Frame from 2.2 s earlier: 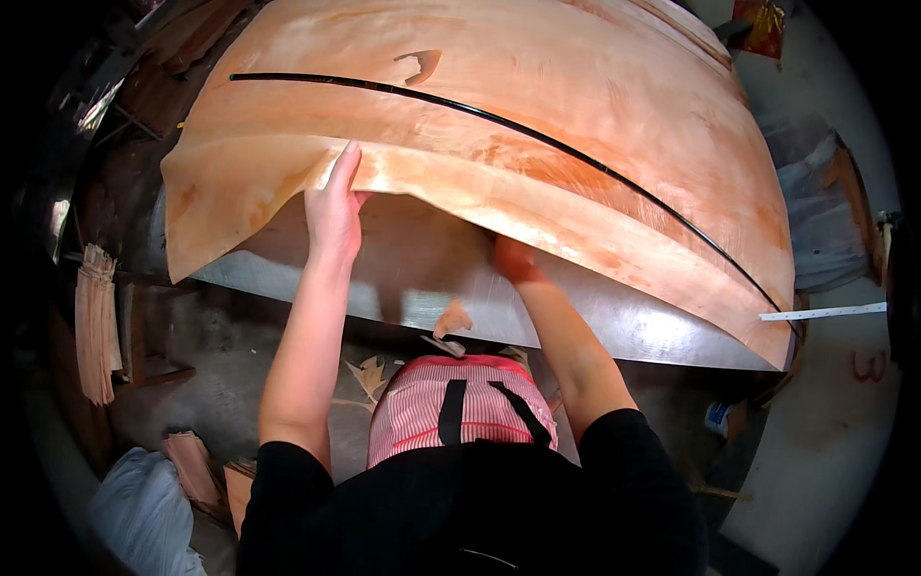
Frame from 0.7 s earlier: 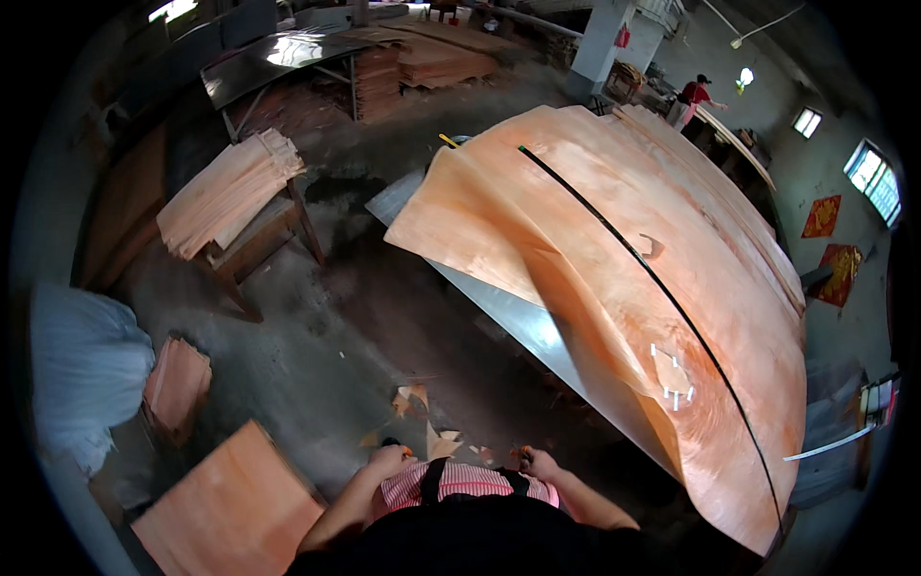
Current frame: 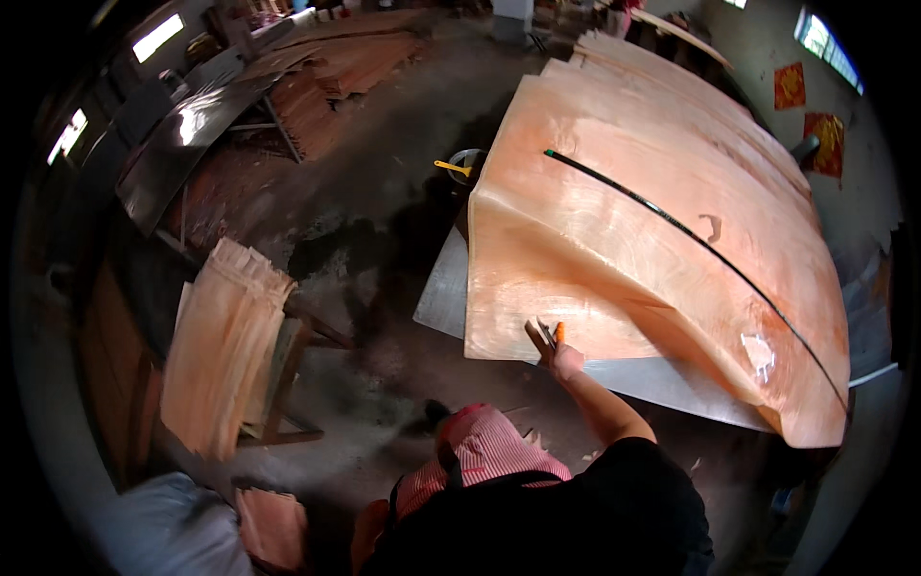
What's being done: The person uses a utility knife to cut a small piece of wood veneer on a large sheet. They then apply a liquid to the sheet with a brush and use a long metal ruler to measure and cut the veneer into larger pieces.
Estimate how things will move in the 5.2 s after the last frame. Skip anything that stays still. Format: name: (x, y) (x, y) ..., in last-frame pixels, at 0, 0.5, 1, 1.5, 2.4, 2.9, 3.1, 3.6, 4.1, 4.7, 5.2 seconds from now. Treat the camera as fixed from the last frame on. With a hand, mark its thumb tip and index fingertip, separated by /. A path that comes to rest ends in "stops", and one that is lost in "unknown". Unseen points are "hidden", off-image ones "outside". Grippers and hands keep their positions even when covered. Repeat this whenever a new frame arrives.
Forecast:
large patched wood veneer sheet: (669, 238) (669, 238) (669, 238) (669, 238) (669, 238) (600, 112) (594, 98) (634, 155) (636, 224) (624, 171) (626, 202)
long black rod with green cap: (719, 259) (719, 259) (719, 259) (719, 259) (719, 259) (599, 156) (605, 165) (496, 164) (463, 157) (473, 159) (444, 228)
dark utility knife: (541, 338) (455, 322) (371, 206) (473, 127) (481, 32) (504, 44) (506, 29) (515, 78) (475, 156) (489, 62) (467, 72)
left hand: (388, 509)/(388, 510) (310, 403)/(310, 403) (302, 279)/(304, 279) (344, 206)/(344, 207) (455, 116)/(456, 125) (430, 136)/(428, 141) (425, 142)/(424, 148) (429, 153)/(426, 156) (417, 157)/(413, 161) (449, 153)/(472, 157) (449, 180)/(445, 193)
right hand: (545, 354)/(556, 327) (488, 382)/(495, 382) (419, 305)/(423, 302) (486, 221)/(490, 217) (480, 119)/(487, 113) (506, 98)/(516, 93) (516, 92)/(525, 87) (552, 178)/(562, 181) (508, 254)/(508, 249) (507, 154)/(512, 165) (502, 223)/(495, 229)

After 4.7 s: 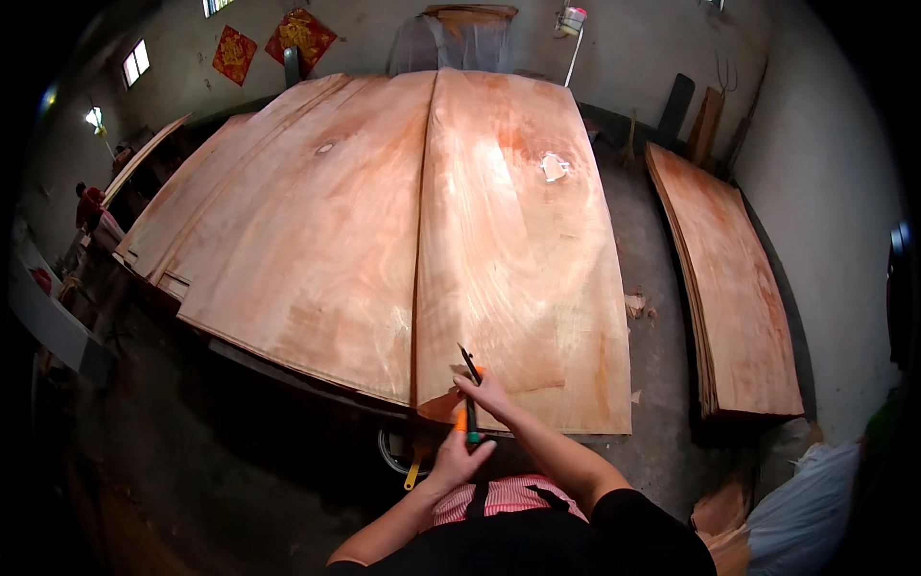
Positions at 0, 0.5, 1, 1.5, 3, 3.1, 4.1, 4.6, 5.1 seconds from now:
large patched wood veneer sheet: (515, 245) (539, 254) (621, 271) (688, 286) (751, 297) (750, 296) (738, 320) (723, 344) (723, 346)
long black rod with green cap: (472, 420) (591, 423) (724, 448) (774, 439) (814, 407) (814, 407) (798, 425) stops
dark utility knife: (471, 366) (594, 376) (732, 410) (781, 406) (816, 383) (816, 383) (799, 407) stops
left hand: (490, 445)/(473, 421) (461, 456)/(469, 460) (546, 430)/(558, 436) (635, 405)/(641, 417) (732, 388)/(733, 393) (731, 388)/(733, 393) (720, 421)/(722, 423) (704, 424)/(700, 426) (695, 428)/(695, 429)
right hand: (457, 380)/(458, 376) (577, 369)/(580, 375) (722, 409)/(721, 411) (771, 408)/(771, 409) (812, 386)/(812, 391) (811, 386)/(811, 391) (795, 407)/(795, 407) stops

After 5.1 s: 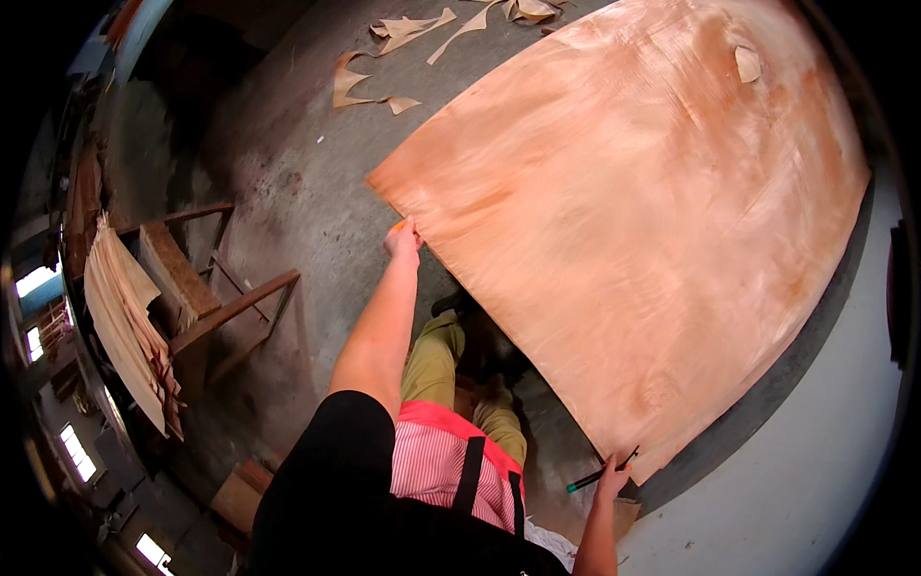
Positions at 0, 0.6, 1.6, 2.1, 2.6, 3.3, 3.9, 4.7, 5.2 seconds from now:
large patched wood veneer sheet: (648, 209) (624, 218) (690, 249) (727, 253) stops
long black rod with green cap: (583, 481) (578, 476) (569, 490) (733, 392) (741, 349) (690, 304) (703, 242) (592, 26) hidden
dark utility knife: (627, 459) (620, 454) hidden hidden hidden hidden hidden hidden (380, 12)
left hand: (410, 216)/(412, 220) (400, 219)/(404, 227) (477, 298)/(458, 298) (515, 382)/(506, 359) (440, 299)/(432, 276) (277, 326)/(276, 309) (246, 305)/(250, 287) (197, 209)/(202, 202) (177, 153)/(181, 154)
right hand: (614, 454)/(619, 459) (605, 453)/(620, 454) (535, 510)/(531, 515) (534, 533)/(532, 539) (500, 510)/(488, 508) (403, 478)/(397, 477) (417, 435)/(413, 440) (342, 345)/(352, 352) (354, 16)/(350, 41)

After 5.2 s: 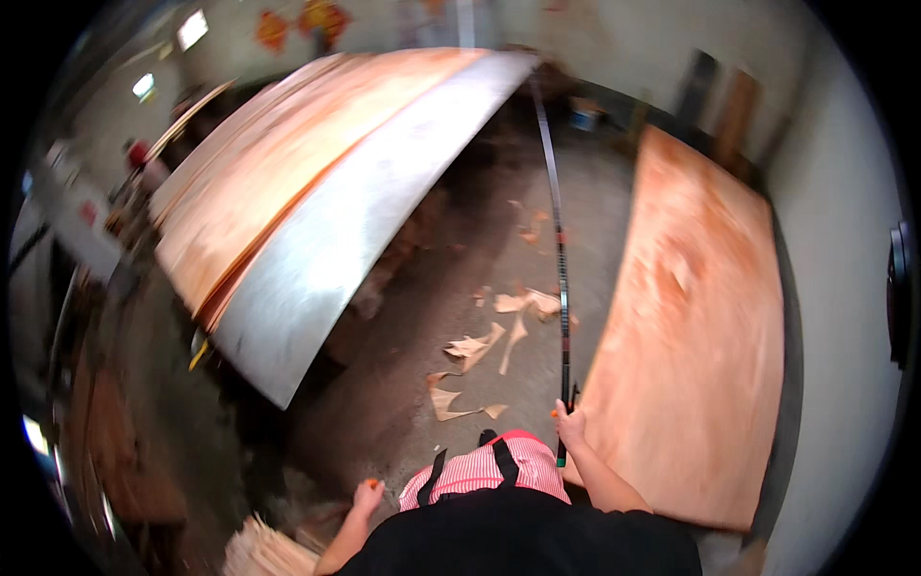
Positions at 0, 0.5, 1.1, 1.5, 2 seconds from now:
long black rod with green cap: (560, 245) (456, 173) (373, 149) (336, 175) (337, 165)
dark utility knife: (573, 399) (520, 325) (388, 233) (330, 249) (324, 252)
left hand: (385, 481)/(379, 480) (345, 384)/(344, 386) (346, 270)/(350, 270) (313, 290)/(307, 288) (303, 300)/(295, 297)
right hand: (561, 403)/(560, 415) (512, 328)/(513, 342) (381, 236)/(379, 247) (330, 254)/(338, 251) (335, 254)/(328, 242)

